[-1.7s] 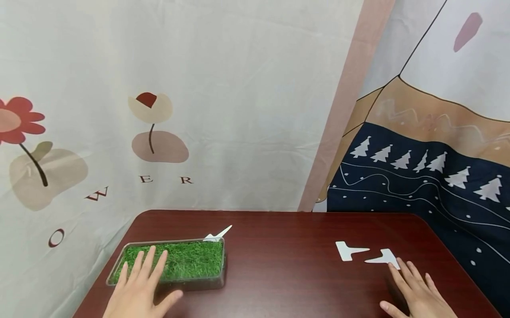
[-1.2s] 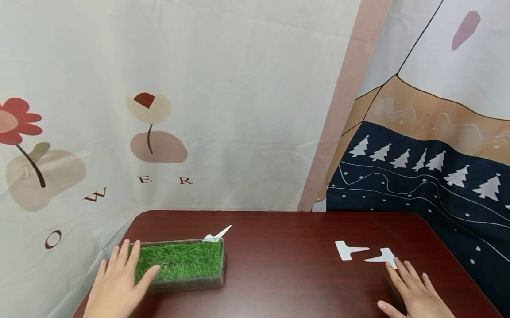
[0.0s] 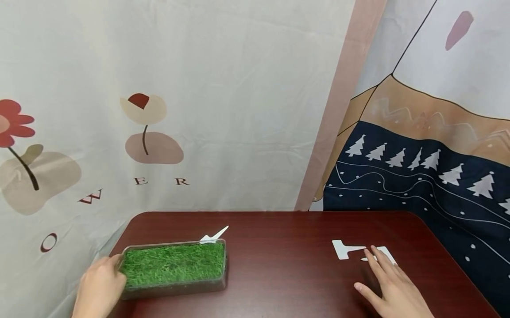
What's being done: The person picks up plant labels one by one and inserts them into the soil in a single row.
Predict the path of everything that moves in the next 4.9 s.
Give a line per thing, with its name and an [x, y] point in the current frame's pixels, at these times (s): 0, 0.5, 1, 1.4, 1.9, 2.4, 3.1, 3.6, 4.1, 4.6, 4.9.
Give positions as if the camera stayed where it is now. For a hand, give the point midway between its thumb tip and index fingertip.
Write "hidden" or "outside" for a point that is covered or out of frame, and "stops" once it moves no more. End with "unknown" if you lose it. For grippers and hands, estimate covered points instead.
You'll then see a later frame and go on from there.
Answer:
rectangular tray of artificial grass: [171, 268] [180, 269] [190, 270] [198, 271] [208, 272] [217, 273] [232, 275] [245, 276] [257, 278] [270, 282] [277, 284]
left hand: [111, 266] [118, 265] [129, 264] [137, 263] [147, 261] [158, 262] [173, 262] [184, 264] [198, 266] [212, 273] [218, 276]
right hand: [352, 270] [336, 264] [318, 265] [302, 265] [282, 264] [271, 266] [275, 270] [287, 273] [301, 274] [314, 277] [321, 279]

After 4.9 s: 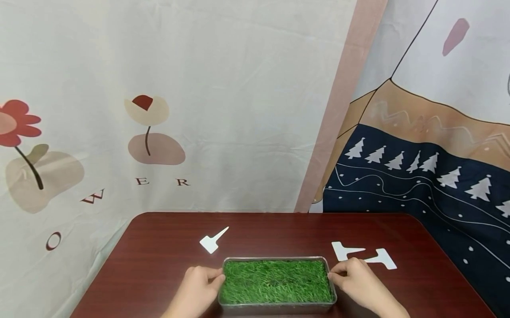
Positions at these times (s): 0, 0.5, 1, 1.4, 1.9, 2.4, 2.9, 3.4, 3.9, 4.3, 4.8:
left hand: [219, 276] [226, 280] [226, 279] [226, 278] [226, 279] [217, 266] [202, 238] [202, 241] [200, 248] [199, 245] [196, 237]
right hand: [321, 280] [329, 283] stops

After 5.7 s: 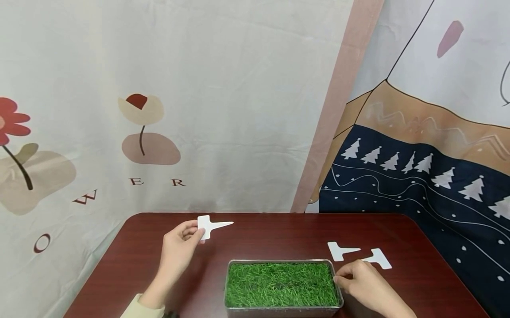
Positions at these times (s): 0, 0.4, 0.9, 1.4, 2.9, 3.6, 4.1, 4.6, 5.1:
white T-shaped plant label: [210, 226] [213, 231] [220, 237] [231, 248] [244, 277] [249, 280] stops
left hand: [195, 227] [197, 234] [203, 238] [214, 248] [235, 273] [241, 276] [241, 276] [230, 263] [219, 280]

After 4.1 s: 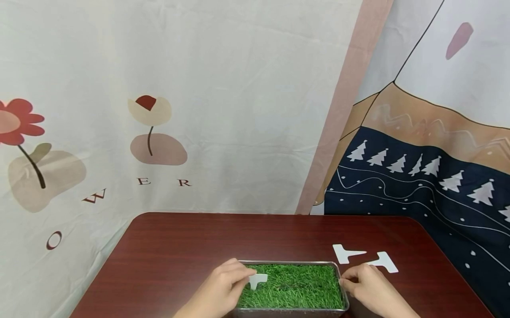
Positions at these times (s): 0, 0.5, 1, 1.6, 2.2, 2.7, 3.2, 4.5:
left hand: [246, 277] [235, 263] [224, 280] [226, 287] stops
right hand: [333, 285] [333, 286] [333, 286] [331, 284] [356, 251] [375, 241] [378, 261] unknown

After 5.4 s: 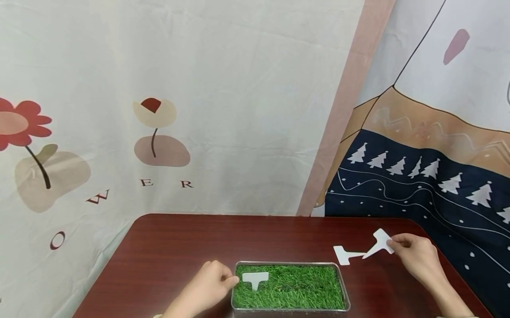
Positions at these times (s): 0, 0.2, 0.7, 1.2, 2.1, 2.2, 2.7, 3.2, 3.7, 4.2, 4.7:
white T-shaped plant label: [380, 245] [379, 240] [372, 233] [360, 230] [333, 245] [329, 248] [311, 263] [306, 271] [303, 274] [298, 277] [294, 280]
right hand: [384, 240] [384, 237] [379, 233] [366, 231] [339, 245] [335, 248] [316, 261] [308, 269] [304, 271] [300, 276] [294, 278]

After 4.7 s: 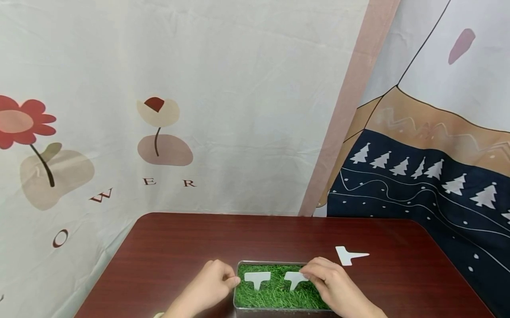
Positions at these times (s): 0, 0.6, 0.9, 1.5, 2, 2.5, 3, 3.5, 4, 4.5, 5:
white T-shaped plant label: [349, 255] [349, 255] [349, 255] [349, 255] [349, 255] [349, 255] [347, 254] [348, 255] [354, 258] [363, 268] [365, 269]
right hand: [296, 278] [291, 279] [291, 279] [289, 278] [303, 265] [326, 248] [330, 249] [333, 256] [340, 257] [353, 259] [356, 267]

